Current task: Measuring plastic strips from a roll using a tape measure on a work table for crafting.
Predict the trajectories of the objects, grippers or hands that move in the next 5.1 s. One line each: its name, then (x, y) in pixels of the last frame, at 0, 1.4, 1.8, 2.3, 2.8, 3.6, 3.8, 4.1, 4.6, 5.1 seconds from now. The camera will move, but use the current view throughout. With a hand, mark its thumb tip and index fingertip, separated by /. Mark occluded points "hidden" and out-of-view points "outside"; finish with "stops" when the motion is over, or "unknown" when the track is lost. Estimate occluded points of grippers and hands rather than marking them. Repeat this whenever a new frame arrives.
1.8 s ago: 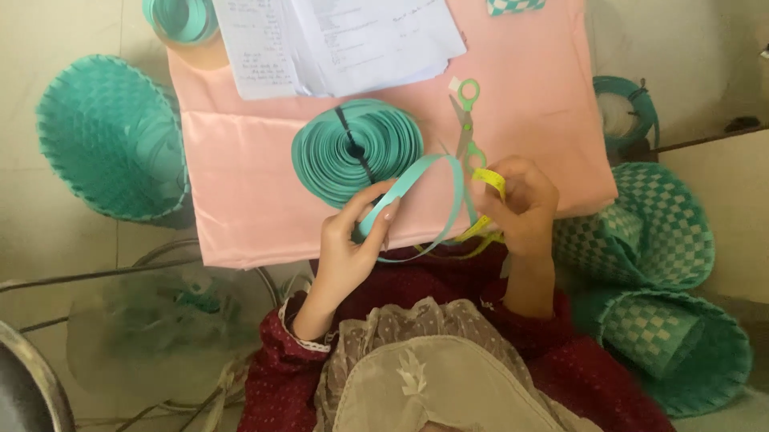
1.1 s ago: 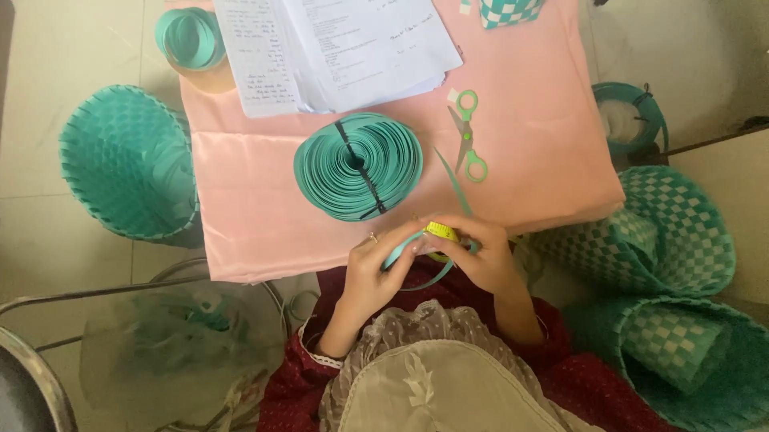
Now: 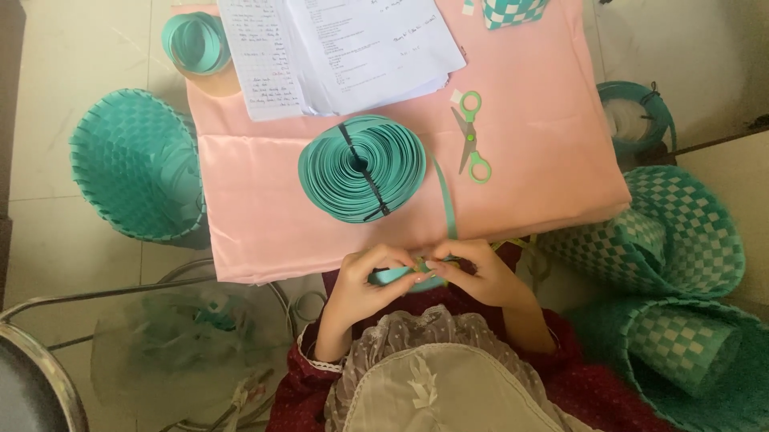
yellow tape measure: (423, 265) (410, 241) (408, 240) (400, 253) (409, 255) (429, 260) (428, 270) (418, 286) (408, 294) (396, 269)
teal plastic strip: (402, 274) (401, 243) (402, 235) (394, 255) (409, 269) (403, 288) (411, 286) (413, 296) (400, 294) (410, 270)
left hand: (424, 274)/(418, 264) (374, 232)/(365, 240) (369, 231)/(364, 235) (359, 238)/(334, 226) (353, 237)/(339, 234) (397, 244)/(392, 243) (412, 248)/(415, 238) (402, 244)/(405, 227) (396, 241)/(391, 223) (373, 233)/(359, 212)
right hand: (431, 260)/(439, 278) (432, 251)/(433, 238) (433, 243)/(434, 243) (426, 247)/(422, 250) (454, 252)/(449, 240) (467, 268)/(458, 234) (430, 276)/(428, 265) (417, 297)/(407, 253) (402, 312)/(423, 321) (418, 285)/(418, 298)

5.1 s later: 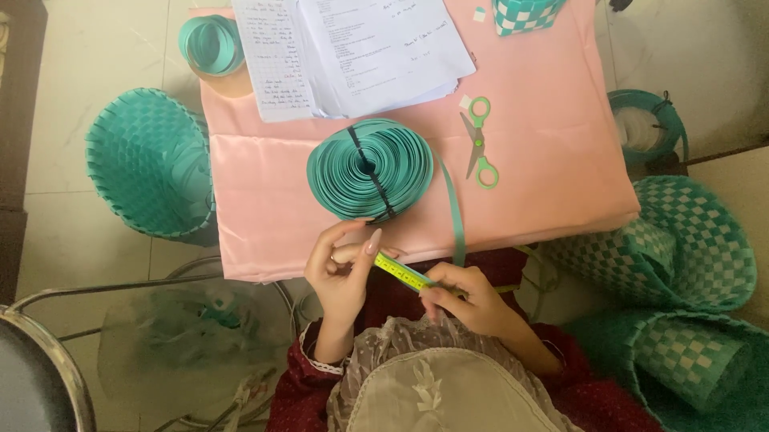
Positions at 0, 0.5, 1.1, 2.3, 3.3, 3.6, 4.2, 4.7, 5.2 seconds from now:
yellow tape measure: (400, 272) (408, 260) (407, 259) (406, 259) (397, 257) (398, 265) (416, 287) (406, 294) (411, 280)
teal plastic strip: (415, 274) (404, 266) (417, 273) (419, 272) (422, 272) (401, 261) (424, 272) (418, 271) (461, 262)
left hand: (378, 235)/(366, 215) (383, 246)/(372, 223) (382, 239)/(377, 230) (378, 243)/(372, 232) (351, 238)/(343, 231) (348, 233)/(345, 226) (419, 272)/(414, 272) (410, 283)/(396, 296) (359, 274)/(350, 290)
right hand: (422, 288)/(422, 302) (434, 274)/(428, 286) (435, 270)/(417, 269) (436, 267)/(424, 258) (444, 262)/(430, 252) (446, 270)/(432, 264) (431, 281)/(414, 283) (427, 283)/(413, 287) (470, 269)/(457, 264)

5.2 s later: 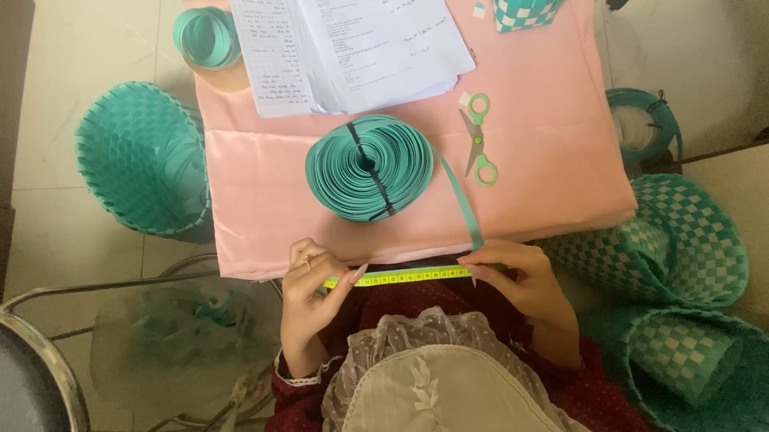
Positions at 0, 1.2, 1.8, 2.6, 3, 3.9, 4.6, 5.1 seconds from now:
yellow tape measure: (412, 276) (410, 298) (425, 303) (459, 315) (454, 316) (413, 276) stops
teal plastic strip: (463, 258) (403, 293) (417, 303) (440, 280) (442, 286) (480, 219) (490, 233) (432, 270)
left hand: (360, 270)/(351, 286) (389, 277)/(384, 267) (440, 311)/(423, 305) (464, 317)/(465, 327) (429, 325)/(429, 330) (360, 282)/(365, 294) (325, 291)/(332, 302) (327, 290)/(332, 301)
right hand: (471, 265)/(459, 259) (444, 275)/(435, 283) (438, 290)/(429, 291) (474, 306)/(466, 306) (472, 306)/(458, 307) (468, 260)/(453, 267) (498, 258)/(481, 256) (498, 257)/(485, 259)

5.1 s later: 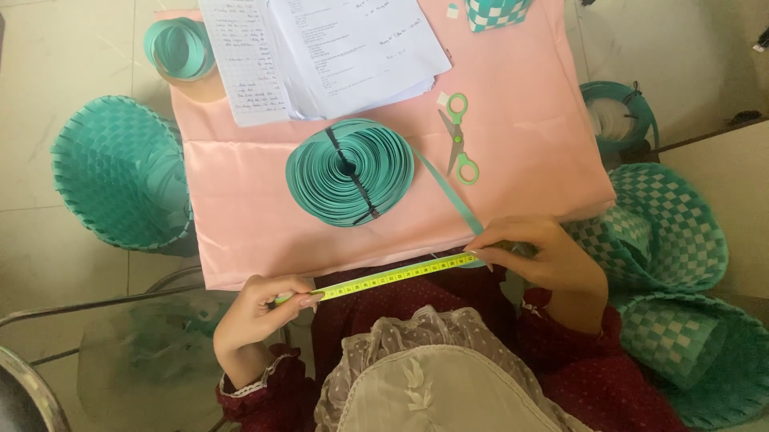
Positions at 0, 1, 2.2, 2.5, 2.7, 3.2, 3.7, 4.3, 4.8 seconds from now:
yellow tape measure: (396, 276) (402, 289) (396, 283) (397, 285) (413, 284) (424, 265) (420, 260) (423, 258) (416, 255)
teal plastic strip: (415, 268) (437, 275) (439, 280) (384, 285) (413, 282) (439, 284) (437, 280) stops
green-handled scissors: (458, 139) (458, 139) (458, 139) (458, 139) (458, 139) (458, 139) (458, 139) (453, 140) (498, 165)
left hand: (312, 293)/(317, 304) (391, 288)/(394, 302) (352, 286)/(361, 300) (396, 284)/(408, 280) (403, 278)/(415, 292) (391, 275)/(406, 288) (388, 270)/(403, 282) (389, 268)/(404, 280) (384, 266)/(399, 277)
right hand: (478, 251)/(466, 253) (408, 281)/(398, 283) (434, 262)/(426, 275) (414, 267)/(406, 280) (418, 268)/(413, 281) (445, 190)/(435, 178) (465, 158)/(464, 126) (477, 171)/(455, 117) (501, 189)/(501, 162)

